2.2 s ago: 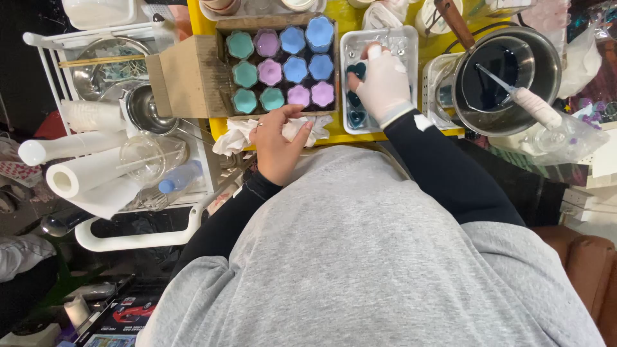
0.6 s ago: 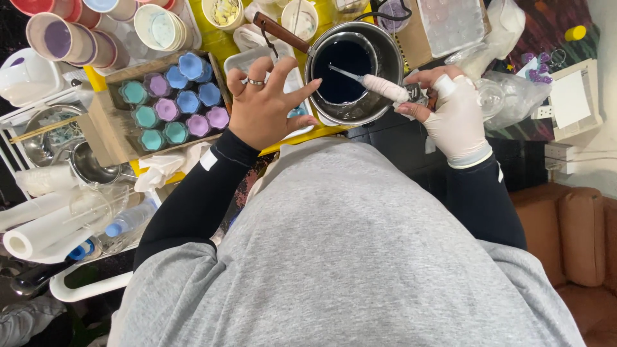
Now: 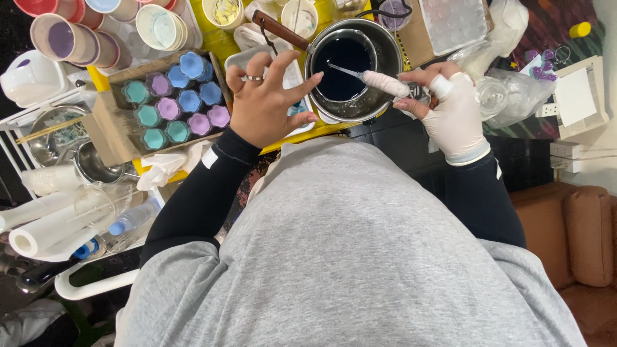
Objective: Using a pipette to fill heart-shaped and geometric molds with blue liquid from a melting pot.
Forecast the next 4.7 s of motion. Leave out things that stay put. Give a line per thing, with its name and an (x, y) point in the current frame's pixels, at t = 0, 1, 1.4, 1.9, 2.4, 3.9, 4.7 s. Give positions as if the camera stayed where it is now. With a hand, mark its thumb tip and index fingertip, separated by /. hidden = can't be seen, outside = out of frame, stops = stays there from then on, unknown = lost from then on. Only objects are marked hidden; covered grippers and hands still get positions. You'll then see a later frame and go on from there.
metal spoon with pink-white wrapped handle: (372, 79) (387, 72) (387, 71) (378, 73) (342, 85) (333, 93) (355, 98)
left hand: (319, 118)/(314, 79) (315, 117)/(304, 78) (316, 116)/(298, 77) (242, 77)/(286, 79) (243, 131)/(245, 129) (217, 133)/(202, 122) (218, 79)/(220, 72)
right hand: (393, 108)/(401, 76) (421, 90)/(407, 77) (424, 88)/(408, 76) (407, 89)/(398, 77) (366, 82)/(368, 79) (369, 102)/(370, 93) (379, 114)/(391, 102)

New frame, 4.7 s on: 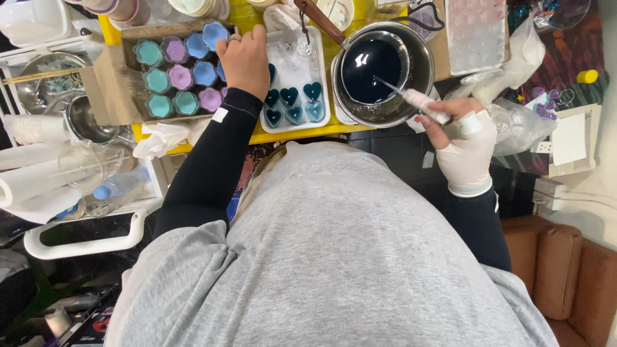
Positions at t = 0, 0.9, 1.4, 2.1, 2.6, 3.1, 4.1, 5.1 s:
clear heart-shaped mold: hidden (267, 99) (284, 109) (339, 139) (328, 129) (325, 129) (321, 124) (326, 126)
left hand: (255, 47)/(259, 41) (259, 103)/(247, 92) (277, 112)/(265, 101) (329, 148)/(330, 144) (335, 155)/(328, 98) (337, 148)/(336, 95) (329, 142)/(332, 97) (335, 151)/(338, 104)
right hand: (419, 118)/(434, 109) (420, 104)/(437, 89) (422, 101)/(437, 90) (336, 165)/(339, 122) (323, 146)/(331, 122) (328, 147)/(330, 130) (329, 148)/(329, 129) (351, 138)/(360, 118)

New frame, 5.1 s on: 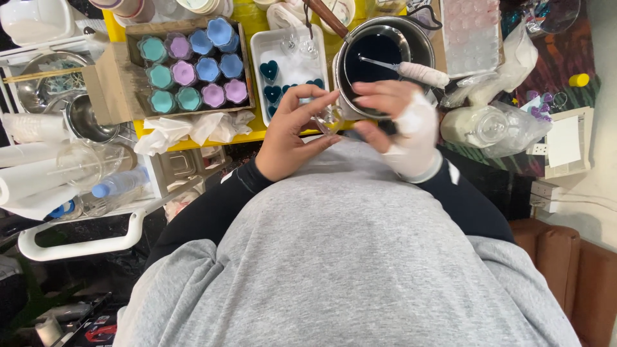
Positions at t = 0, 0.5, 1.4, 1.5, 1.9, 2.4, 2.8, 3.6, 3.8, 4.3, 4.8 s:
metal spoon with pink-white wrapped handle: (403, 69) (403, 69) (405, 75) (407, 71) (393, 61) (420, 69) (428, 64) (431, 74) (441, 73) (449, 73) (456, 72)
clear heart-shaped mold: (328, 117) (324, 111) (305, 112) (304, 112) (302, 114) (304, 113) (310, 110) (331, 91) (342, 78) (354, 71) (363, 71)
left hand: (338, 141)/(339, 92) (329, 129)/(325, 92) (313, 132)/(303, 97) (313, 132)/(302, 97) (309, 132)/(298, 99) (311, 132)/(299, 100) (318, 129)/(306, 97) (334, 107)/(323, 76) (343, 96)/(333, 67) (358, 90)/(353, 59) (366, 91)/(361, 58)
right hand: (354, 126)/(362, 105) (443, 108)/(460, 102) (423, 91)/(440, 76) (424, 83)/(439, 71) (396, 75)/(402, 56) (441, 66)/(445, 59) (456, 67)/(459, 64) (468, 63)/(466, 64) (479, 66)/(476, 69) (495, 62)/(492, 64) (500, 58)/(499, 62)

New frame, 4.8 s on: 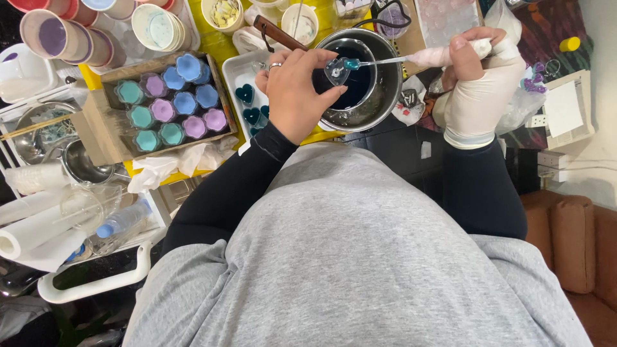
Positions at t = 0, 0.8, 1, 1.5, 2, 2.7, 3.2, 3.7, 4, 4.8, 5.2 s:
metal spoon with pink-white wrapped handle: (416, 59) (410, 70) (404, 77) (424, 67) (396, 64) (411, 58) (423, 68) (422, 75) (412, 84) (426, 70) (392, 71)
clear heart-shaped mold: (336, 71) (341, 69) (340, 71) (336, 69) (315, 93) (323, 79) (344, 77) (344, 81) (343, 81) (330, 78) (308, 86)
left hand: (342, 90)/(332, 59) (346, 89)/(335, 59) (347, 90)/(334, 59) (342, 89)/(329, 59) (324, 112)/(306, 84) (328, 96)/(316, 69) (350, 94)/(338, 69) (350, 99)/(337, 73) (350, 99)/(336, 72) (337, 96)/(323, 70) (322, 102)/(300, 75)
right hand: (461, 39)/(462, 43) (441, 68)/(449, 65) (430, 81)/(438, 84) (461, 74)/(468, 72) (424, 55)/(426, 53) (452, 44)/(452, 45) (468, 52)/(470, 54) (465, 63)/(467, 58) (444, 83)/(449, 83) (465, 66)/(468, 67) (423, 59)/(425, 59)

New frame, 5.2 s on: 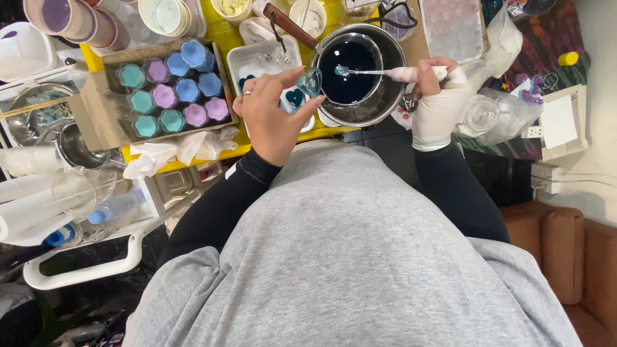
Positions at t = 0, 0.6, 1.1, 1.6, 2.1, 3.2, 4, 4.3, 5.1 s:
metal spoon with pink-white wrapped handle: (393, 73) (420, 64) (420, 74) (403, 88) (423, 71) (411, 65) (414, 85) (400, 96) (392, 101)
clear heart-shaped mold: (309, 83) (328, 79) (344, 77) (339, 79) (330, 77) (327, 81) (339, 86) (335, 87) (334, 81)
left hand: (322, 100)/(301, 72) (333, 97)/(321, 70) (349, 95)/(337, 67) (345, 97)/(332, 69) (334, 96)/(324, 65) (334, 98)/(320, 71) (344, 104)/(333, 76) (342, 104)/(329, 75) (340, 100)/(326, 71)
right hand: (425, 64)/(427, 64) (465, 55)/(463, 58) (467, 67)/(465, 67) (432, 97)/(439, 98) (456, 79)/(464, 75) (454, 51)/(455, 51) (454, 79)/(454, 77) (431, 105)/(436, 107) (412, 113)/(421, 113)

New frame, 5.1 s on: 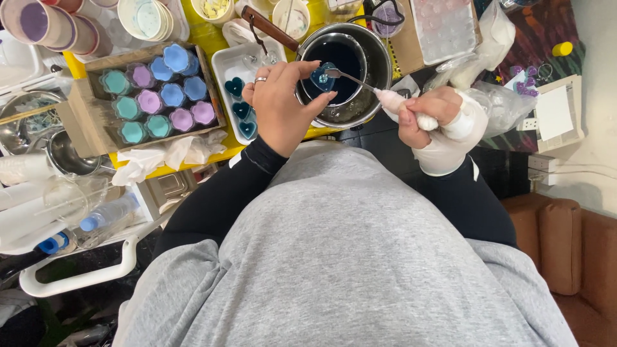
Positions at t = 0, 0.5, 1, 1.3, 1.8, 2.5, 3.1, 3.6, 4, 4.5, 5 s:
metal spoon with pink-white wrapped handle: (382, 95) (393, 92) (388, 93) (389, 92) (388, 70) (397, 63) (406, 67) (399, 85) (391, 100) (432, 75) (424, 70)
clear heart-shaped mold: (324, 77) (324, 77) (324, 78) (321, 78) (299, 85) (311, 86) (324, 80) (330, 81) (330, 82) (326, 81) (321, 85)
left hand: (331, 96)/(315, 67) (332, 95)/(316, 67) (330, 96)/(315, 70) (330, 96)/(313, 69) (310, 103)/(290, 76) (318, 105)/(302, 79) (330, 97)/(314, 71) (335, 100)/(318, 74) (335, 100)/(319, 73) (334, 99)/(316, 61) (331, 102)/(316, 74)
right hand: (403, 107)/(412, 106) (418, 103)/(428, 106) (421, 100)/(425, 100) (420, 97)/(424, 97) (418, 58)/(421, 58) (433, 49)/(433, 49) (451, 55)/(451, 59) (434, 89)/(438, 85) (414, 114)/(421, 114) (479, 72)/(479, 71) (465, 61)/(463, 62)

